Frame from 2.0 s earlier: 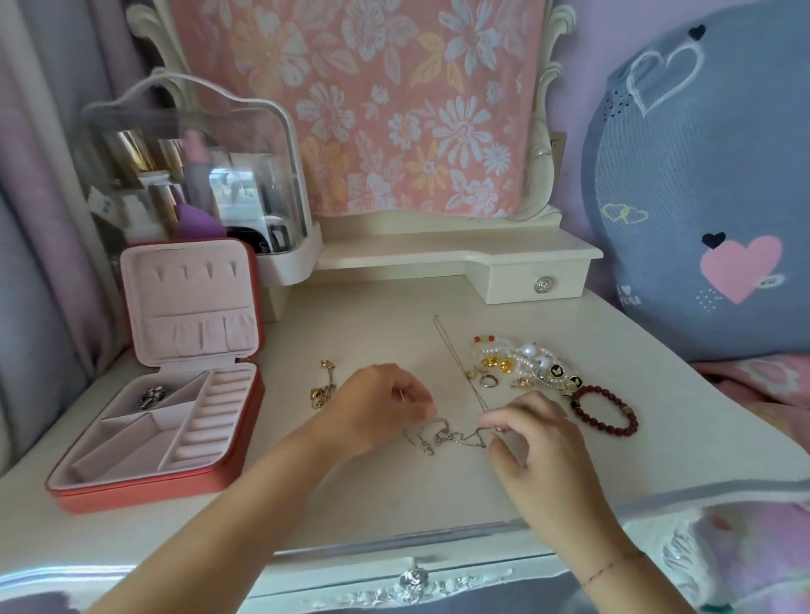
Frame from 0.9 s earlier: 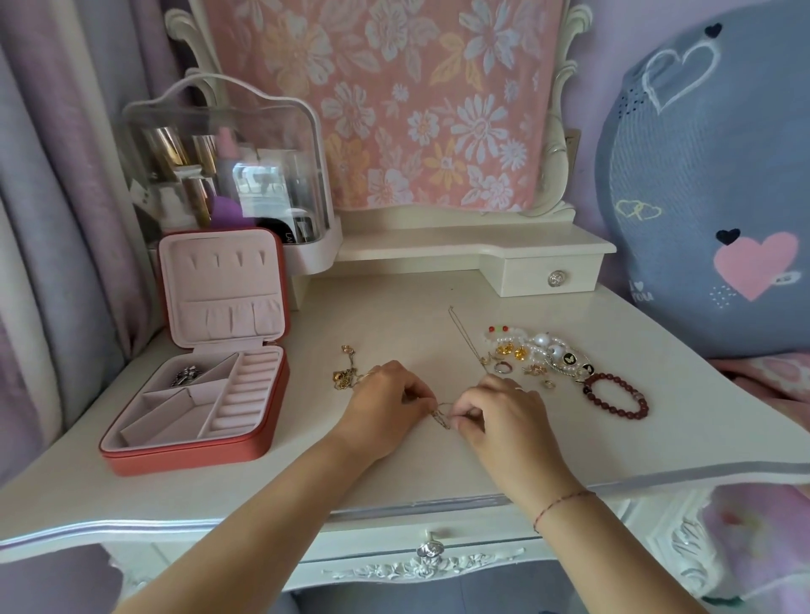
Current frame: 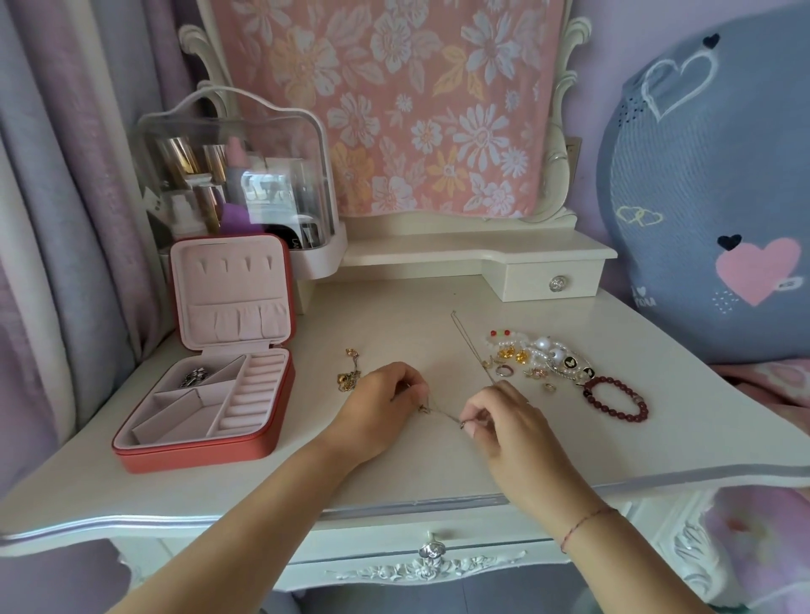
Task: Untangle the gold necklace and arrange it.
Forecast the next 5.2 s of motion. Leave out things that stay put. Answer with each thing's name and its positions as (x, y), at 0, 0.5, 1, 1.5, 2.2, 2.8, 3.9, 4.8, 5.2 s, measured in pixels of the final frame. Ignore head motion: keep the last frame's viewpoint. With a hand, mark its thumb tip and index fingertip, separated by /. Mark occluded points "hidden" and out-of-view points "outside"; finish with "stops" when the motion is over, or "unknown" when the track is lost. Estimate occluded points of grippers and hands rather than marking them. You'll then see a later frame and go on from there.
silver chain necklace with small pendant: (443, 414) (458, 406) (463, 390) (456, 379) (456, 378) (457, 360) (463, 351) (472, 343) (472, 341)
left hand: (421, 384)/(423, 393) (417, 357)/(416, 349) (412, 329)/(414, 321) (405, 322)/(410, 321) (428, 325)/(434, 314) (430, 319)/(434, 305) (447, 296)/(445, 294) (444, 309)/(441, 299) (448, 308)/(442, 291)
right hand: (471, 425)/(465, 425) (509, 405)/(504, 384) (503, 403)/(497, 394) (502, 432)/(494, 424) (495, 447)/(481, 434) (479, 439)/(479, 420) (480, 427)/(484, 406) (478, 431)/(487, 406) (480, 434)/(486, 406)

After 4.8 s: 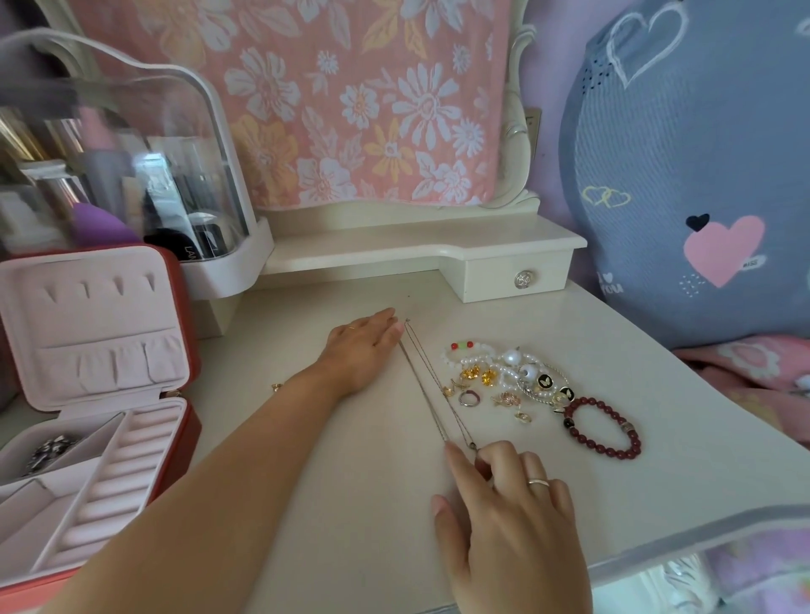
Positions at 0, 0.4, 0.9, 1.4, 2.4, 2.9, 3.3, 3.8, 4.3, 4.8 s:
silver chain necklace with small pendant: (424, 392) (422, 394) (351, 381) stops
gold necklace with beads: (276, 387) (276, 387) (276, 387) (278, 434) (301, 405) (301, 405) (310, 407) (309, 409) (328, 395) (322, 389)
left hand: (395, 321)/(392, 306) (399, 320)/(392, 297) (307, 375)/(300, 365) (301, 392)/(288, 422) (310, 349)/(314, 338) (306, 354)/(310, 315) (312, 365)/(311, 323) (315, 374)/(317, 318) (317, 374)/(315, 338) (299, 384)/(319, 358)
right hand: (440, 499)/(451, 454) (442, 503)/(448, 454) (390, 468)/(379, 433) (317, 392)/(293, 384) (297, 397)/(313, 381) (300, 399)/(298, 404) (322, 352)/(314, 368) (319, 391)/(307, 379) (330, 356)/(325, 360) (362, 314)/(354, 328)

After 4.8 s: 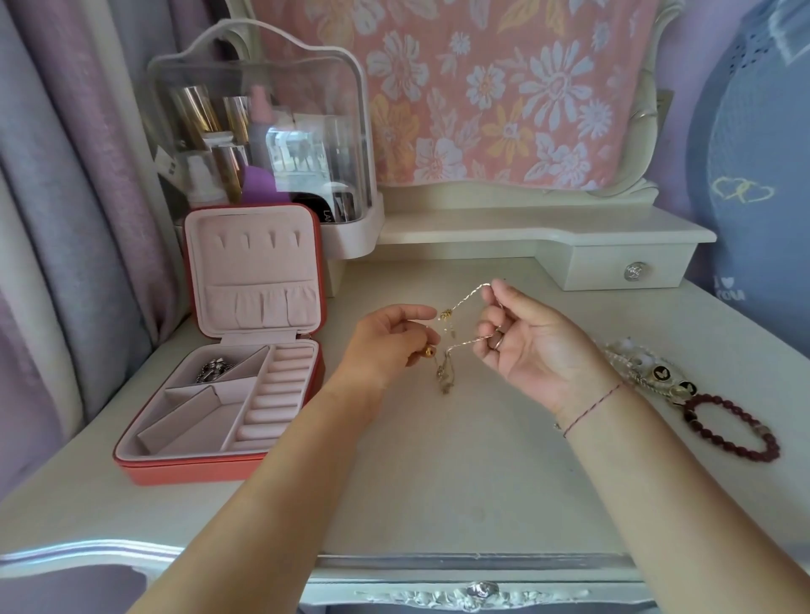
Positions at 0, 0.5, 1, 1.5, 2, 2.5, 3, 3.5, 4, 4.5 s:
gold necklace with beads: (447, 344) (447, 334) (459, 344) (463, 341) (481, 370) (471, 373) (451, 364) (455, 363) stops
left hand: (414, 342)/(435, 320) (399, 321)/(405, 305) (395, 317)/(403, 282) (392, 310)/(413, 326) (424, 325)/(427, 345) (481, 367)/(483, 352) (437, 309)/(463, 313) (455, 330)/(458, 302) (454, 324)/(460, 332) (450, 297)/(445, 338)
right hand: (488, 280)/(481, 292) (500, 282)/(488, 279) (516, 276)/(506, 277) (554, 255)/(541, 248) (531, 273)/(510, 265) (491, 297)/(465, 294) (471, 310)/(467, 334) (459, 320)/(451, 314) (465, 322)/(460, 322) (476, 315)/(470, 312)

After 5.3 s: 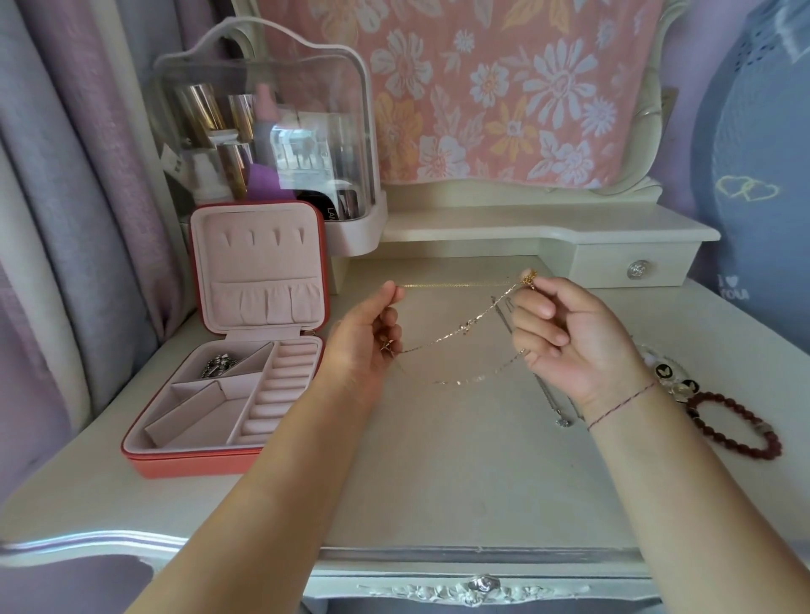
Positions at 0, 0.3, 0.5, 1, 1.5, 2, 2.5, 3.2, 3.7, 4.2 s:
gold necklace with beads: (462, 328) (462, 342) (459, 362) (476, 306) (515, 322) (512, 341) (479, 376) (467, 378) (471, 374) (452, 366)
left hand: (395, 285)/(406, 293) (378, 278)/(389, 290) (365, 272)/(379, 290) (374, 272)/(379, 322) (382, 282)/(372, 316) (424, 278)/(440, 298) (447, 296)/(463, 314) (467, 325)/(474, 328) (471, 342)/(479, 333) (453, 316)/(456, 316)
right hand: (528, 282)/(533, 283) (515, 293)/(488, 285) (481, 324)/(477, 328) (549, 258)/(541, 280) (567, 248)/(551, 254) (522, 274)/(493, 284) (478, 315)/(460, 326) (477, 313)/(465, 312) (490, 296)/(483, 290) (468, 310)/(471, 312)

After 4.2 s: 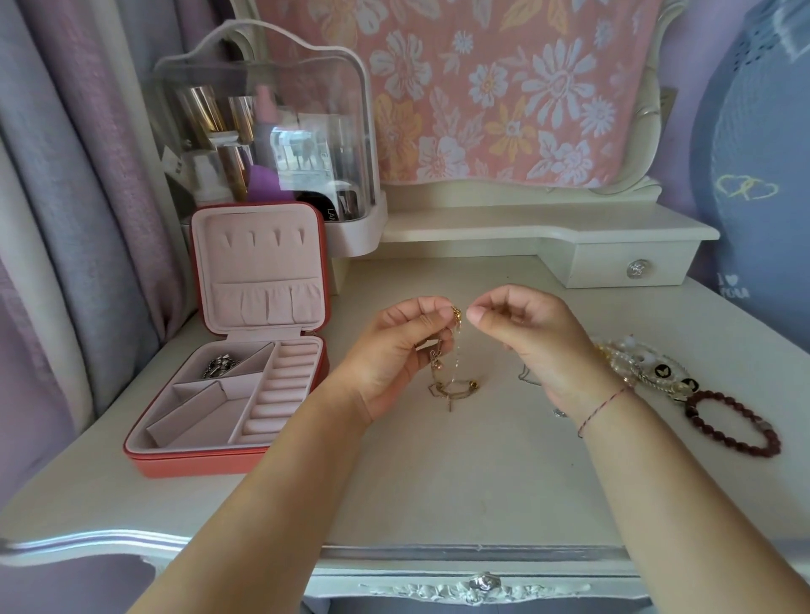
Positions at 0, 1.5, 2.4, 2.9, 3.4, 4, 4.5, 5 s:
thin chain necklace with round pendant: (574, 404) (574, 404) (594, 365) (578, 371) (569, 358) hidden hidden hidden
gold necklace with beads: (452, 366) (479, 384) (479, 384) (479, 384) (479, 384) (448, 376) (446, 367) (454, 353)
left hand: (452, 316)/(456, 315) (505, 315)/(507, 302) (519, 314)/(521, 299) (521, 309)/(522, 293) (521, 293)/(513, 274) (441, 345)/(428, 333) (448, 320)/(449, 329) (454, 295)/(462, 304)
right hand: (467, 310)/(470, 312) (573, 470)/(548, 446) (621, 453)/(585, 435) (619, 462)/(587, 437) (613, 467)/(591, 417) (476, 326)/(456, 327) (466, 321)/(449, 317) (462, 297)/(460, 303)

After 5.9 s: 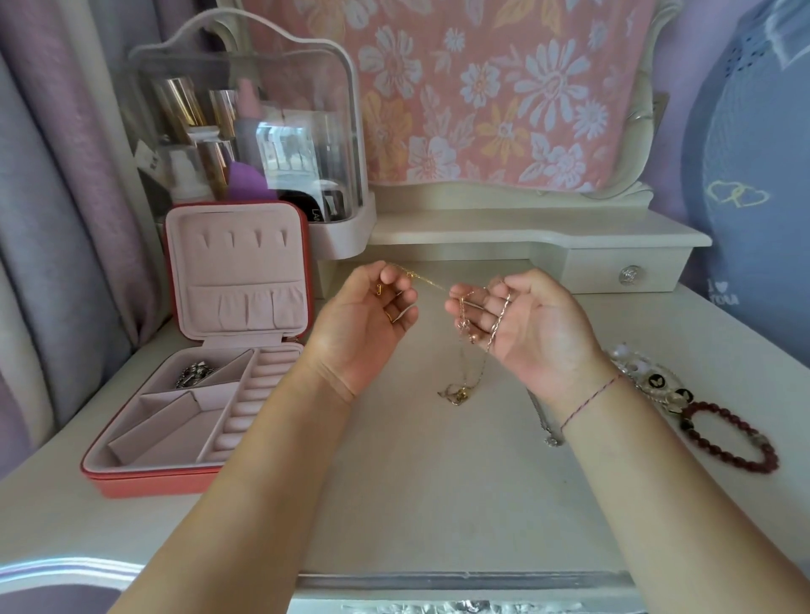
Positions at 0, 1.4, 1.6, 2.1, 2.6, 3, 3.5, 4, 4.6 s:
gold necklace with beads: (461, 344) (448, 349) (449, 348) (442, 349) (438, 339) (436, 339) (434, 342) (446, 350) (443, 349)
left hand: (390, 265)/(385, 282) (438, 307)/(444, 313) (443, 311)/(443, 312) (442, 311)/(444, 321) (430, 297)/(436, 307) (433, 297)/(439, 306) (435, 295)/(440, 308) (404, 268)/(405, 292) (442, 297)/(443, 315)
right hand: (497, 280)/(505, 293) (497, 267)/(496, 276) (503, 265)/(502, 274) (493, 272)/(492, 281) (451, 309)/(461, 299) (440, 319)/(443, 309) (448, 312)/(450, 309) (461, 304)/(461, 303) (455, 305)/(458, 299)

